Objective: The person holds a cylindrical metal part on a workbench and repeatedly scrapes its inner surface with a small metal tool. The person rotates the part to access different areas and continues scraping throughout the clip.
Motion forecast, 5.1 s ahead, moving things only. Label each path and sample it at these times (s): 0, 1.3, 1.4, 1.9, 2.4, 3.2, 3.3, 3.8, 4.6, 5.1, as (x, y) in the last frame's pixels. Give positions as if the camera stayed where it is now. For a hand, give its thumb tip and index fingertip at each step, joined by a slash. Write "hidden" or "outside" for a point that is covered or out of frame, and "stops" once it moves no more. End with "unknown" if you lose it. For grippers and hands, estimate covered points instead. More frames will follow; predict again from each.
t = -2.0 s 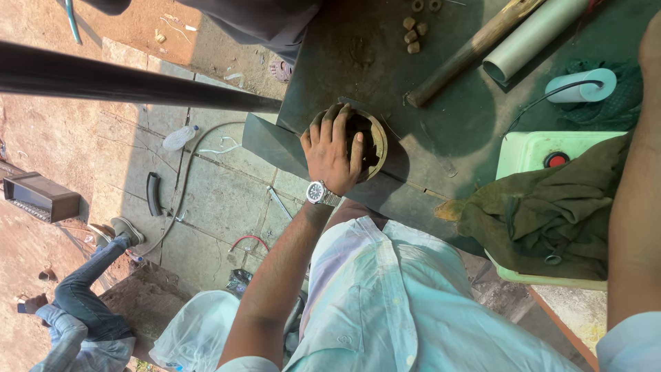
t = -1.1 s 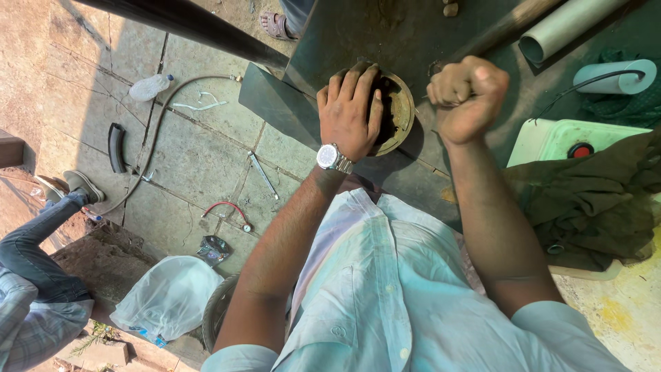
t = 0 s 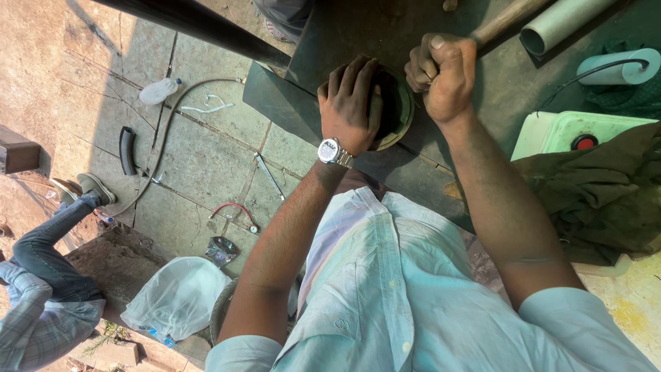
right hand: (445, 39)/(441, 76) (431, 12)/(435, 52) (437, 8)/(438, 50) outside/(437, 43) outside/(431, 43) outside/(415, 38) outside/(417, 42) (414, 5)/(420, 47) (406, 6)/(419, 47) (422, 14)/(431, 54)

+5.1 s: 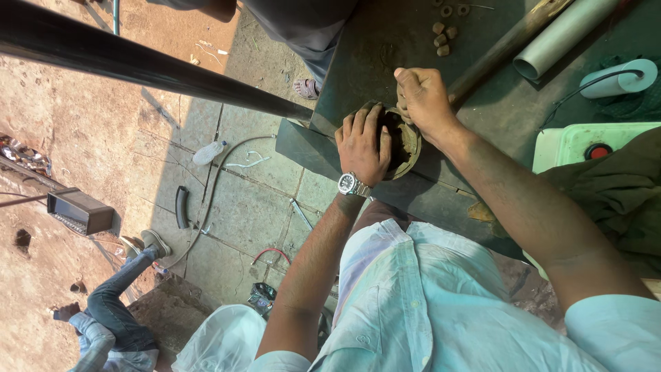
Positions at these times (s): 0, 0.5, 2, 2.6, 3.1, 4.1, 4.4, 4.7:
rusty cylindrical metal housing: (389, 143) (389, 143) (388, 130) (433, 143) (457, 162) (445, 180) (442, 180) (439, 179)
flat metal scraper blade: hidden (469, 148) (466, 164) (499, 182) (464, 210) (451, 199) (442, 202) (435, 205)
left hand: (386, 130)/(379, 104) (366, 143)/(331, 108) (362, 142)/(363, 96) (419, 168)/(448, 131) (468, 192)/(486, 157) (448, 171)/(456, 157) (443, 169)/(453, 156) (442, 168)/(448, 155)
right hand: (402, 64)/(416, 94) (493, 96)/(500, 94) (459, 169)/(467, 155) (495, 201)/(500, 195) (466, 219)/(471, 211) (446, 213)/(447, 218) (439, 213)/(441, 219) (435, 212)/(437, 215)

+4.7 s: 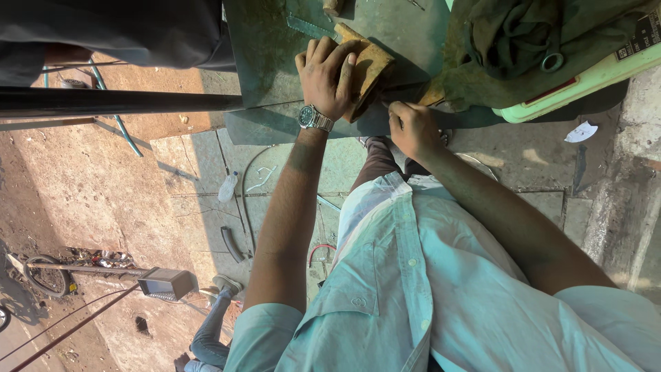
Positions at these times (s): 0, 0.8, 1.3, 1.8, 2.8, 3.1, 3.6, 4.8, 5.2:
rusty cylindrical metal housing: (357, 69) (374, 67) (400, 50) (392, 59) (377, 56) (378, 54) (388, 52) (392, 51) (384, 58)
flat metal scraper blade: (386, 104) (407, 96) (421, 100) (421, 93) (396, 96) (397, 92) (412, 86) hidden (410, 94)
left hand: (351, 56)/(355, 42) (361, 49)/(370, 33) (393, 38)/(399, 18) (388, 38)/(393, 25) (377, 21)/(382, 13) (377, 22)/(382, 14) (386, 21)/(392, 10) (386, 28)/(394, 12) (375, 41)/(382, 24)
right hand: (389, 111)/(394, 114) (409, 101)/(411, 102) (428, 103)/(430, 103) (422, 101)/(425, 100) (402, 95)/(401, 88) (404, 93)/(401, 85) (420, 86)/(416, 81) (424, 85)/(423, 88) (415, 96)/(417, 95)

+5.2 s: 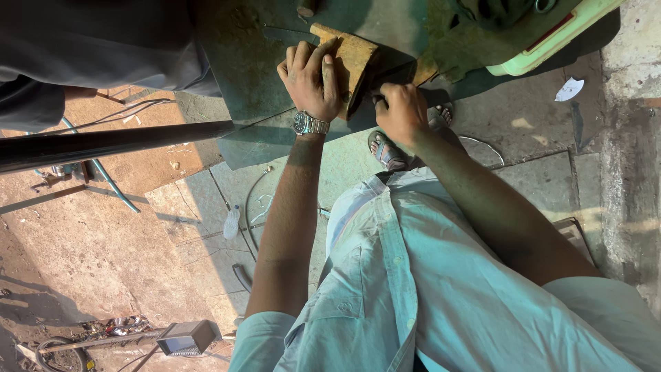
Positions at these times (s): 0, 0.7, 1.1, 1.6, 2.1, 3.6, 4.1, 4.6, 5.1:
rusty cylindrical metal housing: (342, 70) (337, 71) (335, 72) (336, 73) (334, 71) (364, 58) (364, 61) (363, 64) (367, 59)
flat metal scraper blade: (377, 98) (367, 102) (373, 92) (375, 90) (374, 86) (405, 73) (413, 68) (397, 85) (407, 74)
left hand: (328, 56)/(332, 39) (321, 55)/(327, 39) (320, 57)/(326, 40) (319, 58)/(326, 42) (321, 57)/(326, 41) (363, 5)/(358, 7) (364, 8)/(356, 15) (358, 5)/(350, 19) outside/(359, 1)
right hand: (383, 99)/(384, 98) (372, 101)/(375, 102) (379, 99)/(378, 99) (377, 99)/(379, 99) (374, 98)/(375, 95) (416, 78)/(419, 71) (419, 74)/(422, 74) (408, 93)/(411, 95) (413, 79)/(416, 76)

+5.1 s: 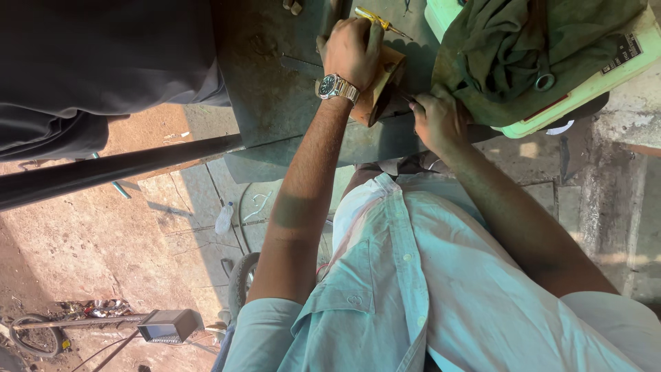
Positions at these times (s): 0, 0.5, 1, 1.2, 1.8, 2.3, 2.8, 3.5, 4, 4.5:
flat metal scraper blade: (407, 99) (408, 100) (404, 101) (407, 94) (408, 79) (402, 86) (398, 93) (403, 87) (402, 92) (404, 92)
left hand: (380, 25)/(371, 31) (388, 18)/(377, 30) (386, 16)/(377, 28) (385, 15)/(375, 25) (383, 7)/(374, 18) (383, 10)/(374, 25) (383, 10)/(374, 25) (388, 8)/(376, 19) stops
right hand: (412, 104)/(416, 101) (408, 106)/(412, 106) (407, 102)/(413, 102) (410, 98)/(414, 94) (411, 78)/(418, 82) (398, 100)/(406, 99) (398, 93)/(408, 89) (399, 88)/(411, 88) (399, 93)/(400, 95) (404, 93)/(409, 97)

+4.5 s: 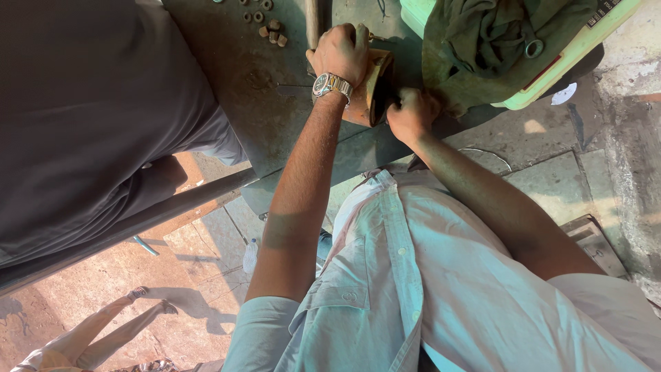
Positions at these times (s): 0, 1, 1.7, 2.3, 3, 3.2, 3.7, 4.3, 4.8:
left hand: (363, 28)/(355, 41) (360, 27)/(353, 42) (362, 32)/(355, 47) (368, 34)/(360, 49) (364, 38)/(356, 51) (361, 38)/(353, 51) (354, 39)/(348, 50) stops
right hand: (393, 101)/(400, 103) (391, 100)/(398, 87) (387, 99)/(397, 96) (393, 103)/(395, 106) (401, 114)/(402, 101) (397, 107)/(401, 95) (392, 99)/(396, 90) (384, 101)/(387, 91) (387, 108)/(388, 96)

